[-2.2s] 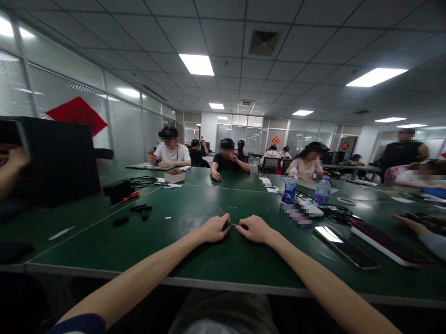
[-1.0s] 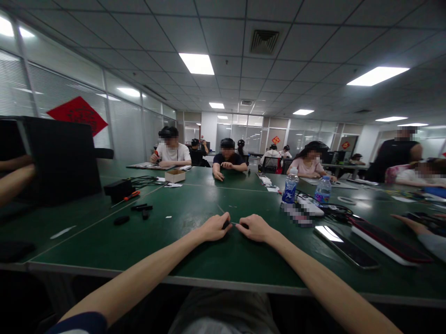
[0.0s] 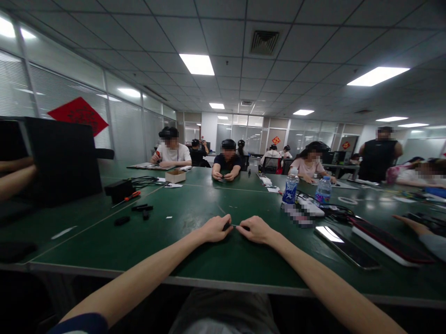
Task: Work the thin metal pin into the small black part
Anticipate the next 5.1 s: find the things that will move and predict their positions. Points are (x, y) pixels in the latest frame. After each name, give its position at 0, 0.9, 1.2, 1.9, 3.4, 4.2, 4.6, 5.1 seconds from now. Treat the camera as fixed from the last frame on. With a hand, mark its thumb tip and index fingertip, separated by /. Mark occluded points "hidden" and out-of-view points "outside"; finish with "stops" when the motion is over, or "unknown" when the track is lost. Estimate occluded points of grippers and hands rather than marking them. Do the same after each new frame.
thin metal pin: (234, 225) (232, 228) (230, 228) (219, 229) (234, 222) (234, 220) (233, 222) (232, 224)
right hand: (240, 229)/(244, 233) (237, 232)/(242, 235) (236, 231)/(238, 233) (230, 235)/(222, 226) (238, 224)/(243, 228) (239, 223)/(243, 228) (238, 224)/(243, 230) (237, 227)/(243, 229)

